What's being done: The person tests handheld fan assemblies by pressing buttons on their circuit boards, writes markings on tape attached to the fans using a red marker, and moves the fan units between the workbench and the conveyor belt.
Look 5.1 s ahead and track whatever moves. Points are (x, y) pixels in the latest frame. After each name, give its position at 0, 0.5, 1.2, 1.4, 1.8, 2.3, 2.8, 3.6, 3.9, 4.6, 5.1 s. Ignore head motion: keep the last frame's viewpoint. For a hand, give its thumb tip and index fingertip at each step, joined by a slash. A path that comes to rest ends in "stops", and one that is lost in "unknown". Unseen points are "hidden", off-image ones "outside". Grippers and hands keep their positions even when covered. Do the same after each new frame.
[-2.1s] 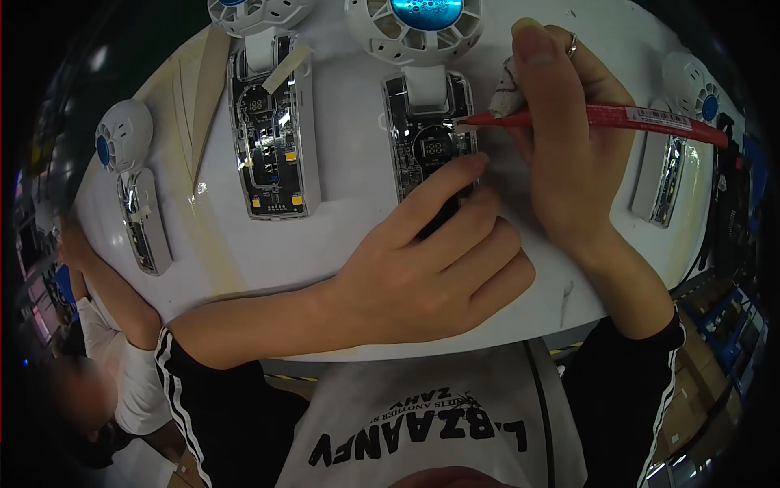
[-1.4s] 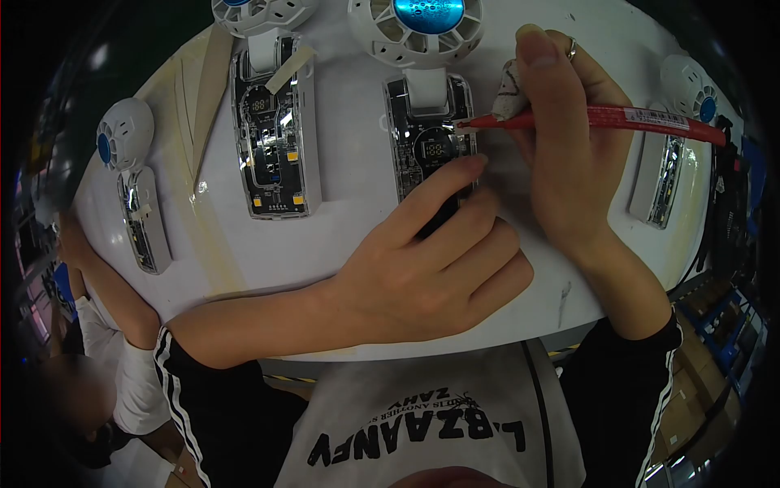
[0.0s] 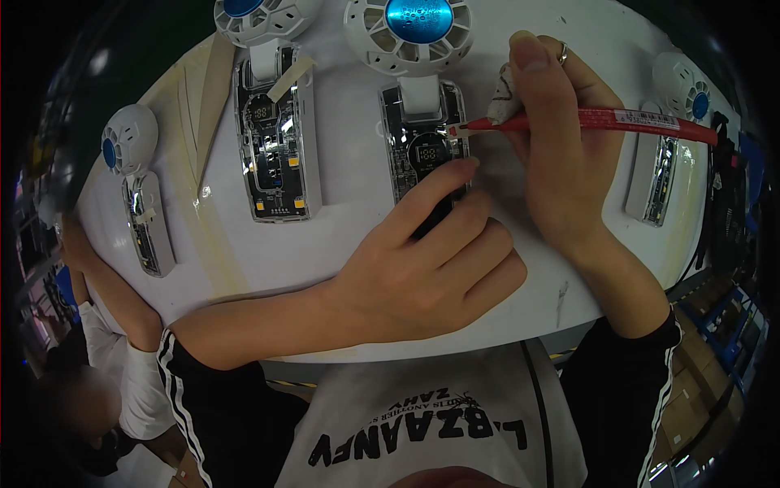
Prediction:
red marker pen: (589, 120) (589, 118) (593, 119) (593, 119) (591, 117) (602, 122) (598, 123) (600, 119) (602, 121) (607, 118) (570, 112)
white handheld fan with tape label: (420, 115) (419, 116) (419, 116) (419, 115) (418, 116) (415, 115) (414, 116) (414, 116) (414, 116) (385, 120) (370, 116)
left hand: (483, 245)/(475, 258) (482, 246)/(475, 258) (482, 245)/(475, 258) (483, 246)/(474, 259) (482, 247)/(474, 258) (480, 249)/(475, 258) (480, 249)/(475, 259) (480, 249)/(475, 258) (479, 252)/(476, 257) (455, 252)/(452, 264) (442, 259)/(435, 271)
right hand: (529, 35)/(505, 74) (524, 40)/(506, 84) (526, 40)/(506, 81) (532, 32)/(508, 69) (523, 42)/(503, 88) (539, 41)/(522, 91) (524, 44)/(518, 101) (519, 47)/(517, 104) (518, 49)/(519, 106) (533, 42)/(520, 97) (489, 28)/(479, 102)

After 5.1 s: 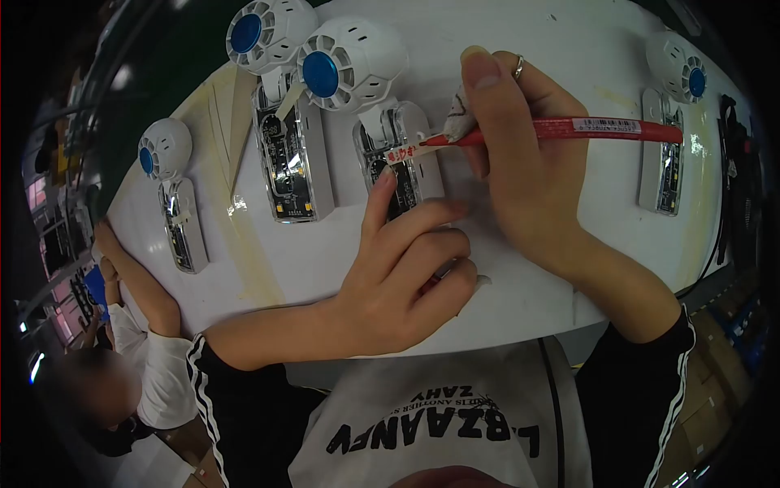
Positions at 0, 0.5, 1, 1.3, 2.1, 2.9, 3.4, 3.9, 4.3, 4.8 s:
red marker pen: (552, 128) (551, 132) (558, 129) (555, 130) (559, 131) (564, 131) (566, 127) (654, 262) (612, 352) (581, 345)
red marker cap: (431, 282) (436, 286) (434, 286) (435, 287) (435, 287) (436, 289) (433, 287) (447, 288) (458, 290) (486, 313)
white handheld fan with tape label: (381, 138) (386, 141) (384, 142) (386, 141) (385, 142) (385, 142) (384, 142) (409, 143) (401, 162) (401, 162)
left hand: (452, 268)/(443, 279) (457, 271)/(447, 283) (453, 272)/(447, 283) (457, 272)/(449, 283) (453, 272)/(447, 282) (454, 271)/(446, 284) (453, 271)/(445, 283) (472, 293)/(476, 295) (501, 329)/(533, 283) (517, 349)/(548, 298)
right hand: (470, 58)/(470, 125) (467, 73)/(472, 135) (474, 68)/(475, 130) (464, 74)/(475, 132) (469, 76)/(469, 132) (479, 72)/(479, 133) (488, 68)/(475, 118) (691, 234)/(640, 243) (664, 366)/(616, 342) (593, 371)/(589, 318)

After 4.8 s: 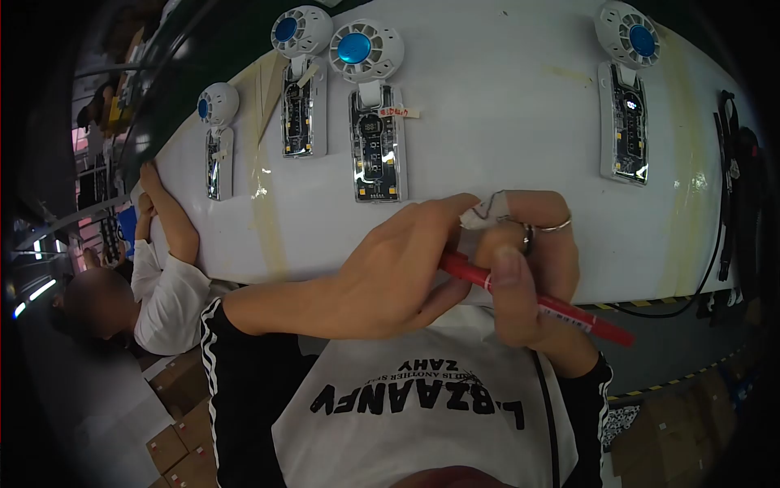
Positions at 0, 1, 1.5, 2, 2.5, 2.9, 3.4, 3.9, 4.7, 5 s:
red marker pen: (542, 304) (445, 141) stops
red marker cap: (452, 262) (434, 85) stops
white handheld fan with blue hub: hidden (260, 12) outside outside outside outside outside outside stops
left hand: (459, 277)/(472, 205) outside/(270, 16) outside outside (253, 12)/outside (249, 13)/outside (250, 15)/(264, 3) (246, 16)/outside (238, 15)/outside unknown
right hand: (505, 266)/(500, 210) (527, 95)/(496, 51) outside outside outside outside stops

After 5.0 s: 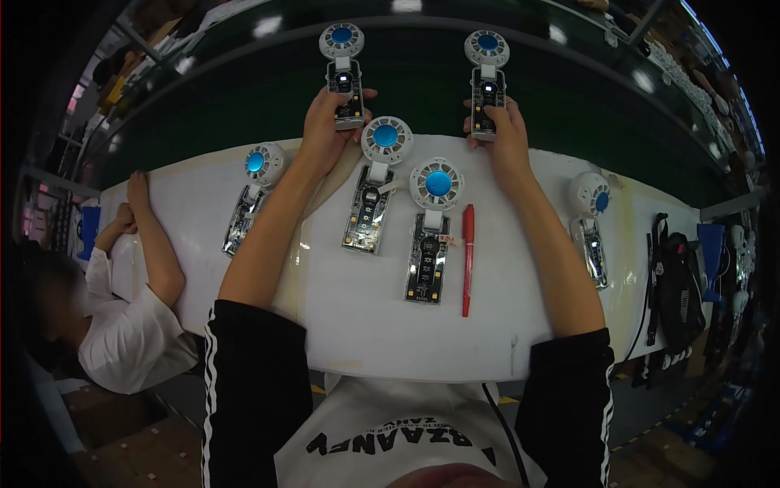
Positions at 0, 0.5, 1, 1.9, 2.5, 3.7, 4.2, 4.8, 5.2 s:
red marker pen: (468, 262) (468, 262) (468, 262) (468, 262) (468, 262) (528, 313) (490, 379) (435, 299) (535, 280)
red marker cap: (469, 221) (469, 221) (469, 221) (469, 221) (469, 221) (478, 310) (451, 381) (360, 53) (405, 103)
white handheld fan with tape label: (433, 228) (433, 228) (433, 228) (433, 228) (433, 228) (433, 228) (433, 228) (433, 228) (461, 213)
white handheld fan with tape label: (375, 182) (375, 182) (375, 182) (375, 182) (375, 182) (375, 182) (375, 182) (375, 182) (384, 214)
white handheld fan with blue hub: (344, 74) (342, 74) (344, 75) (177, 29) (379, 79) hidden hidden hidden hidden
white handheld fan with blue hub: (487, 83) (488, 81) (487, 115) (500, 111) (511, 109) (357, 127) (357, 127) hidden hidden
right hand: (489, 108)/(483, 98) (491, 111)/(486, 95) (496, 144)/(497, 126) (521, 196)/(527, 178) (508, 135)/(505, 111) (523, 323)/(532, 288) (444, 377)/(428, 378) (402, 348)/(388, 312) (495, 278)/(489, 276)

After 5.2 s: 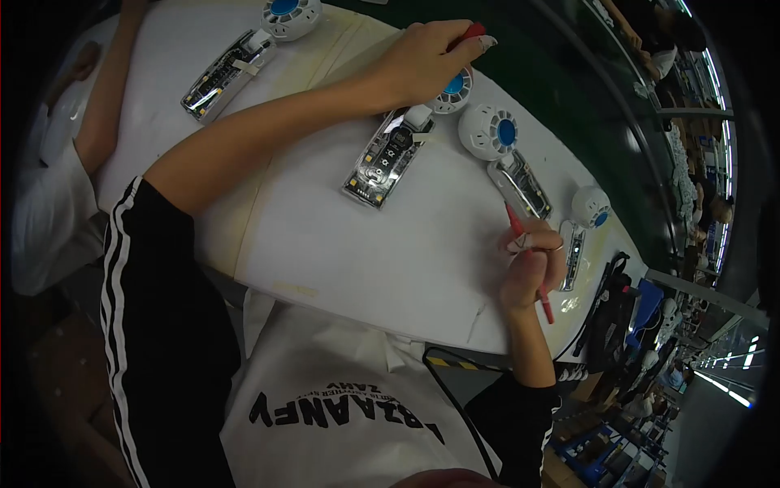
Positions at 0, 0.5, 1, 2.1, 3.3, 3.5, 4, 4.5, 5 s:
red marker pen: (530, 261) (503, 238) (476, 240) (484, 229) stops
right hand: (524, 248)/(509, 242) (495, 193)/(465, 200) (492, 196)/(454, 173) (465, 172)/(444, 187) (465, 165)/(450, 191) (468, 169)/(451, 194) (472, 167)/(453, 190) stops

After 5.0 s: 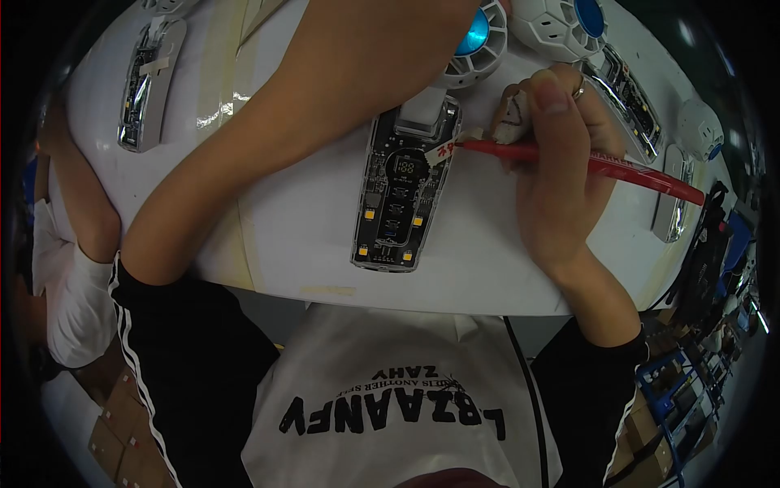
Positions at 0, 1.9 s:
red marker pen: (580, 163) (596, 87)
right hand: (554, 80)/(521, 116) (639, 62)/(609, 70)

